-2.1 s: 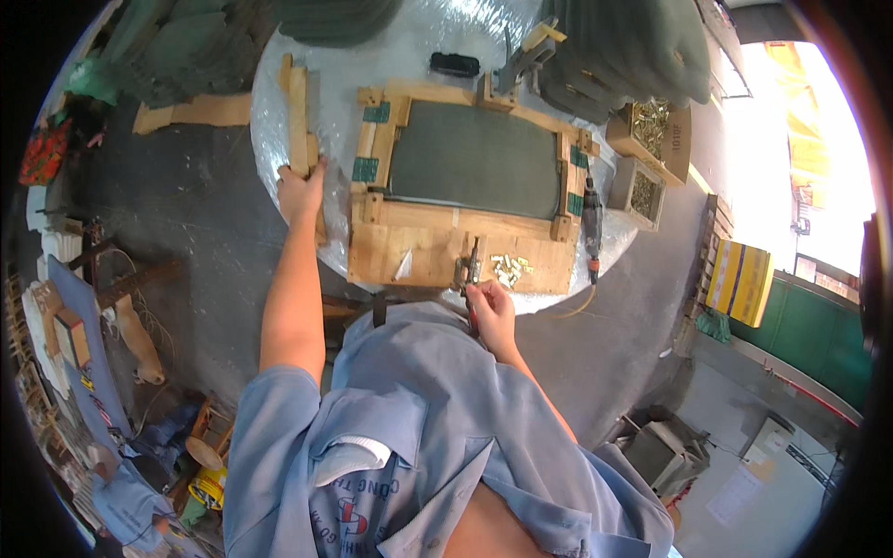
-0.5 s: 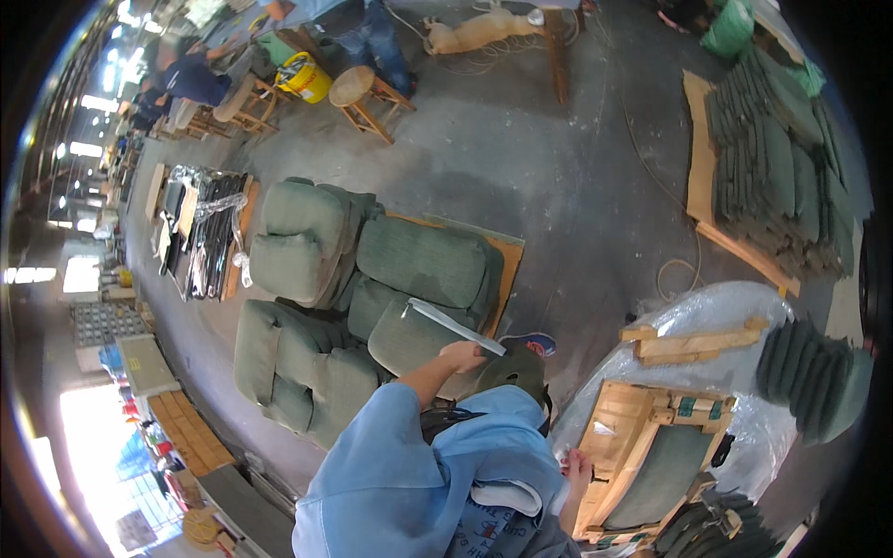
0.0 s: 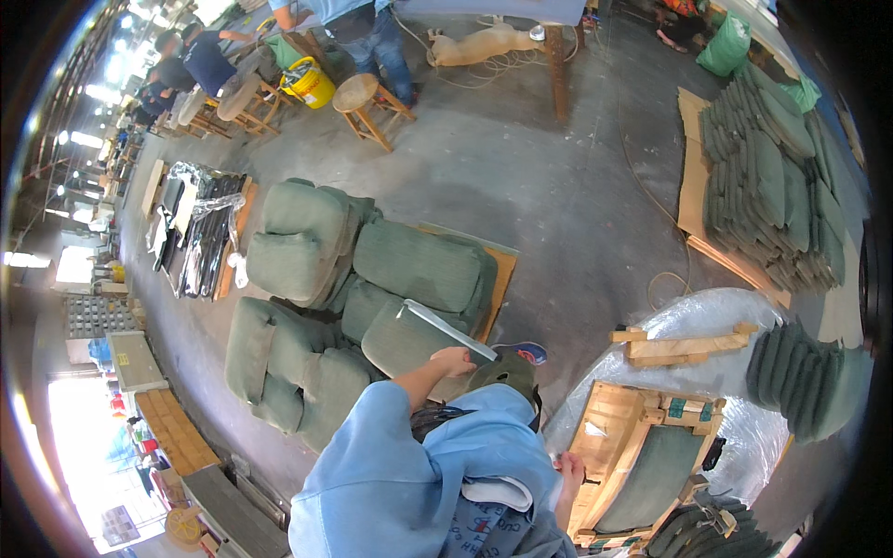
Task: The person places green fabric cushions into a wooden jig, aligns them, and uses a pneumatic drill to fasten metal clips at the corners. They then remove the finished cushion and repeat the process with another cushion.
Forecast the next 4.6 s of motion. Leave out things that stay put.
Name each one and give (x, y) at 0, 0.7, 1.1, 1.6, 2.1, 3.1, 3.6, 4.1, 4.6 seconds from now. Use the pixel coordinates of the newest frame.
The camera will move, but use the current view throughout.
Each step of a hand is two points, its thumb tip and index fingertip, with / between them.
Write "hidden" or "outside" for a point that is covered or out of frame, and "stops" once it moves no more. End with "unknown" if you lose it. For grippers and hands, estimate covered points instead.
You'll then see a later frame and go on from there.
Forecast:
green fabric cushion: (414, 346) (415, 344) (417, 343) (416, 342) (416, 341) (418, 351) (427, 357) (421, 366) (388, 314)
left hand: (476, 369)/(464, 364) (490, 357)/(482, 352) (468, 350)/(466, 337) (437, 342)/(435, 316) (446, 347)/(442, 327) (440, 367)/(448, 345) (441, 370)/(446, 348) (436, 371)/(432, 345) (381, 324)/(363, 305)

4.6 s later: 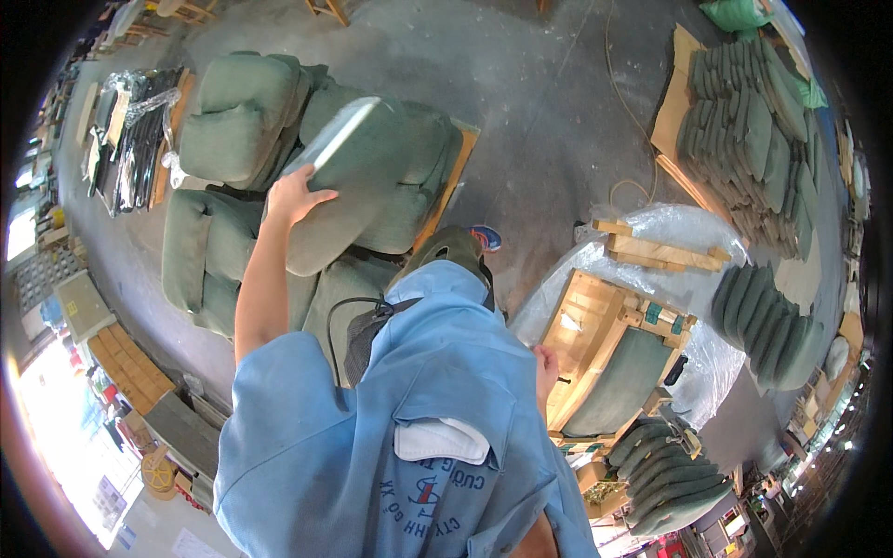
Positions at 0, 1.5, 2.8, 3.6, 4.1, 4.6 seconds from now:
green fabric cushion: (619, 384) (623, 370) (644, 352) (582, 393) (610, 411) (601, 415)
green fabric cushion: (342, 184) (315, 160) stops
red-handled toggle clamp: (553, 375) (536, 361) stops
left hand: (334, 196)/(312, 176) (384, 307)/(374, 289) (334, 322)/(322, 323) (414, 262)/(411, 253) (602, 312)/(601, 281) (672, 327)/(676, 332)
right hand: (538, 347)/(537, 347) (605, 393)/(591, 373) (633, 394)/(626, 377) (562, 419)/(565, 403) (562, 486)/(598, 473) (588, 475)/(612, 462)

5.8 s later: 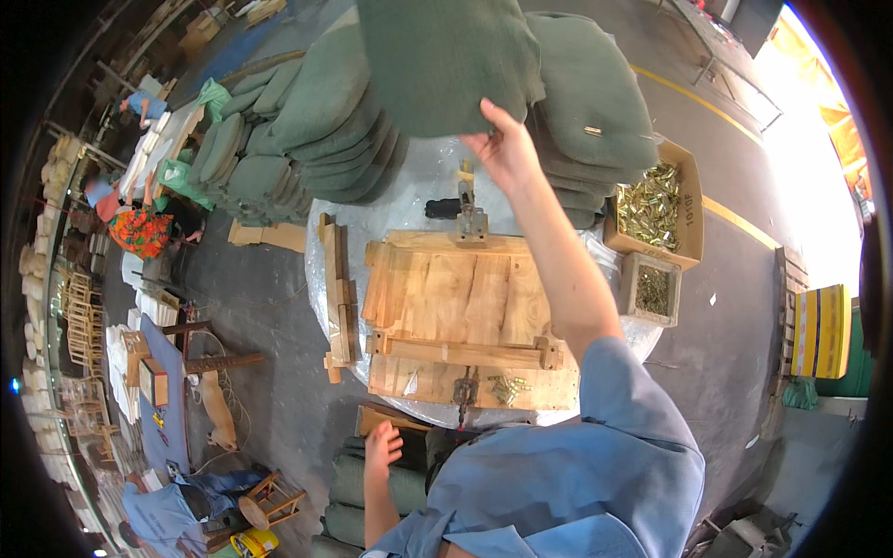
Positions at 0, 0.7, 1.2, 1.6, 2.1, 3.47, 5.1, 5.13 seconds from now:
green fabric cushion: (449, 53) (482, 133) stops
green fabric cushion: (321, 86) (321, 86) (321, 86) (321, 86) (321, 86) (220, 238) (461, 449) (469, 439)
left hand: (390, 426)/(389, 423) (435, 489)/(437, 487) (396, 452)/(400, 450) (382, 478)/(387, 475) (393, 486)/(398, 484) (346, 483)/(350, 481) (363, 471)/(387, 455) (369, 460)/(394, 445)
right hand: (486, 104)/(477, 100) (517, 190)/(509, 194) (436, 381)/(433, 380) (353, 267)/(350, 266) (342, 112)/(363, 119) (278, 251)/(284, 225) (575, 382)/(568, 362) (591, 385)/(584, 365)

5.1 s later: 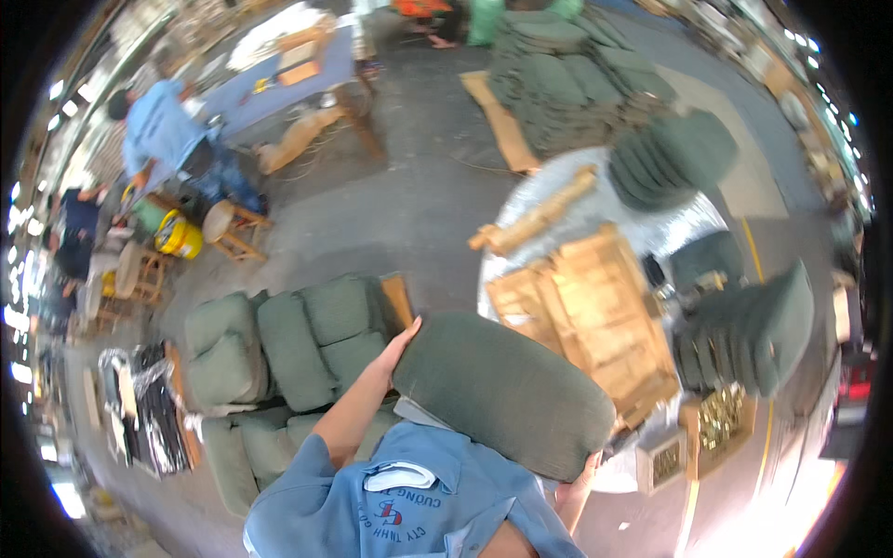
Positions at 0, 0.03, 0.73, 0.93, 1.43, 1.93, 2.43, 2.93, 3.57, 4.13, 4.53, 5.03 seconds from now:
green fabric cushion: (502, 393) (516, 395) (623, 356) (619, 333) (627, 333) (617, 326) (610, 317) (619, 329) stops
left hand: (422, 312)/(446, 326) (440, 313)/(463, 329) (558, 291)/(563, 276) (553, 306)/(564, 284) (628, 399)/(637, 371) (655, 371)/(658, 356) (650, 369)/(656, 361) (593, 258)/(589, 243) (634, 269)/(639, 258) (637, 265)/(640, 257) (604, 329)/(613, 325) (554, 340)/(577, 341)
right hand: (598, 449)/(597, 434) (599, 463)/(599, 448) (640, 427)/(634, 414) (644, 400)/(637, 395) (648, 414)/(640, 422) (648, 409)/(635, 414) (649, 389)/(641, 397) (658, 343)/(666, 344) (657, 347)/(662, 348) (665, 346)/(673, 347) (527, 391)/(531, 394) (490, 379)/(494, 377)

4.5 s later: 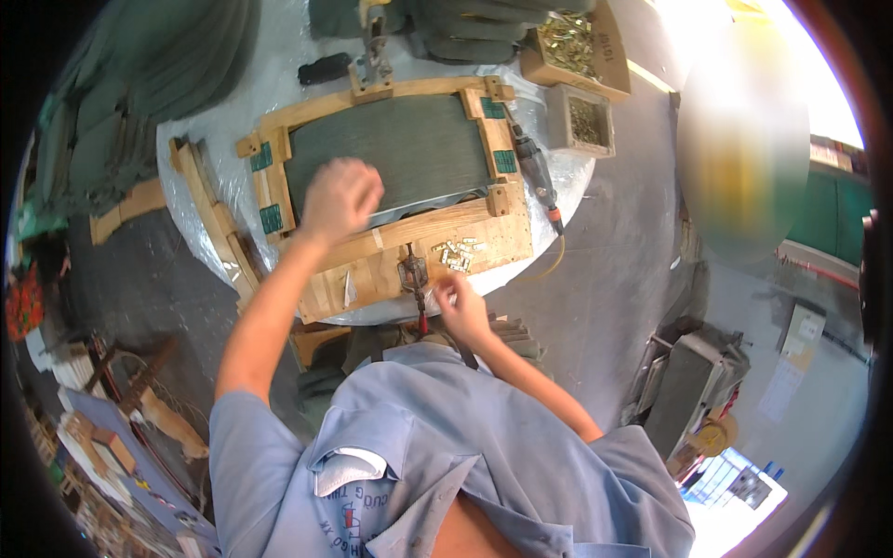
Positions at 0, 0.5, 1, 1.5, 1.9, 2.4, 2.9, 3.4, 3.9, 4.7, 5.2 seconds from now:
green fabric cushion: (389, 156) (389, 156) (389, 156) (388, 156) (388, 157) (389, 153) (384, 149) (384, 149) (376, 142) (368, 146) (355, 160)
red-handled toggle clamp: (414, 279) (407, 271) (410, 271) (407, 259) (401, 256) (401, 260) (409, 270) stops
left hand: (376, 192)/(374, 175) (379, 245)/(385, 215) (390, 237)/(395, 207) (379, 239)/(380, 174) (378, 239)/(377, 172) (369, 255)/(364, 177) (332, 171)/(324, 143) (327, 138)/(314, 111) (326, 154)/(313, 120) (319, 158)/(312, 132) (322, 161)/(315, 134)
right hand: (437, 291)/(442, 281) (416, 315)/(415, 306) (417, 320)/(426, 309) (393, 257)/(399, 256) (389, 257)/(392, 256) (392, 253)/(392, 243) (401, 211)/(410, 194) (433, 99)/(439, 86) (438, 116)/(448, 82) (443, 131)/(449, 96) (447, 133)/(450, 99)

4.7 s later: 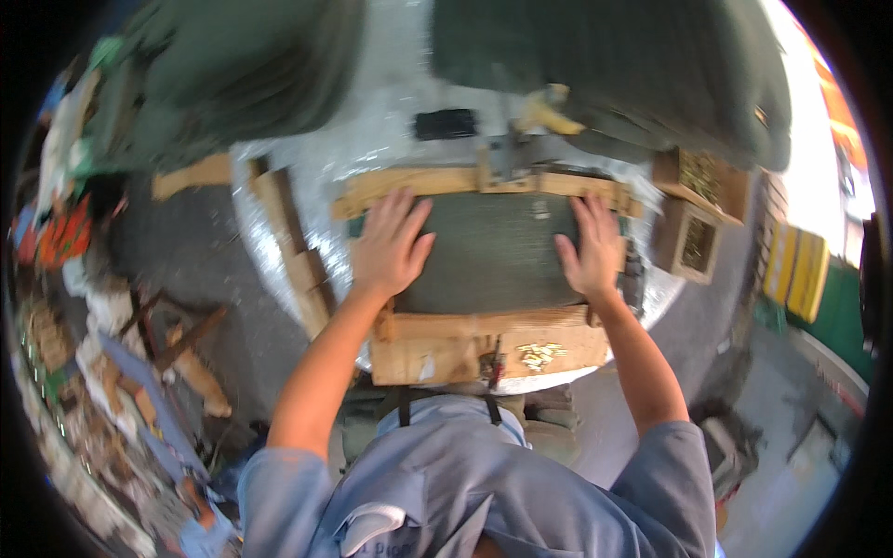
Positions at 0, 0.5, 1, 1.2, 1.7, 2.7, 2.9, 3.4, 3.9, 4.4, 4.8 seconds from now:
long wooden clamping bar: (292, 251) (292, 251) (292, 251) (292, 251) (300, 265) (479, 229) (484, 223) (478, 219) (467, 222) (473, 206) (475, 201)
green fabric cushion: (488, 252) (469, 260) (478, 270) (467, 291) (453, 306) stops
yellow-handled toggle clamp: (533, 137) (533, 137) (533, 137) (514, 134) (519, 144) (507, 163) (501, 169) (507, 163) (501, 166) (512, 160) (513, 152)
left hand: (428, 236)/(424, 203) (431, 240)/(428, 205) (425, 223)/(422, 193) (412, 226)/(408, 201) (308, 263)/(290, 257) (532, 225)/(500, 207) (537, 225)/(503, 208) (531, 222)/(511, 208) (528, 252)/(517, 209) (511, 225)/(515, 193) (510, 223)/(513, 191)
right hand: (562, 236)/(579, 199) (565, 237)/(578, 200) (606, 100)/(585, 82) (485, 49)/(502, 49) (493, 46)/(510, 34) (504, 40)/(518, 48) (491, 45)/(506, 54) (506, 42)/(519, 54) (504, 38)/(515, 49) (504, 37)/(520, 42) (507, 39)/(514, 37)

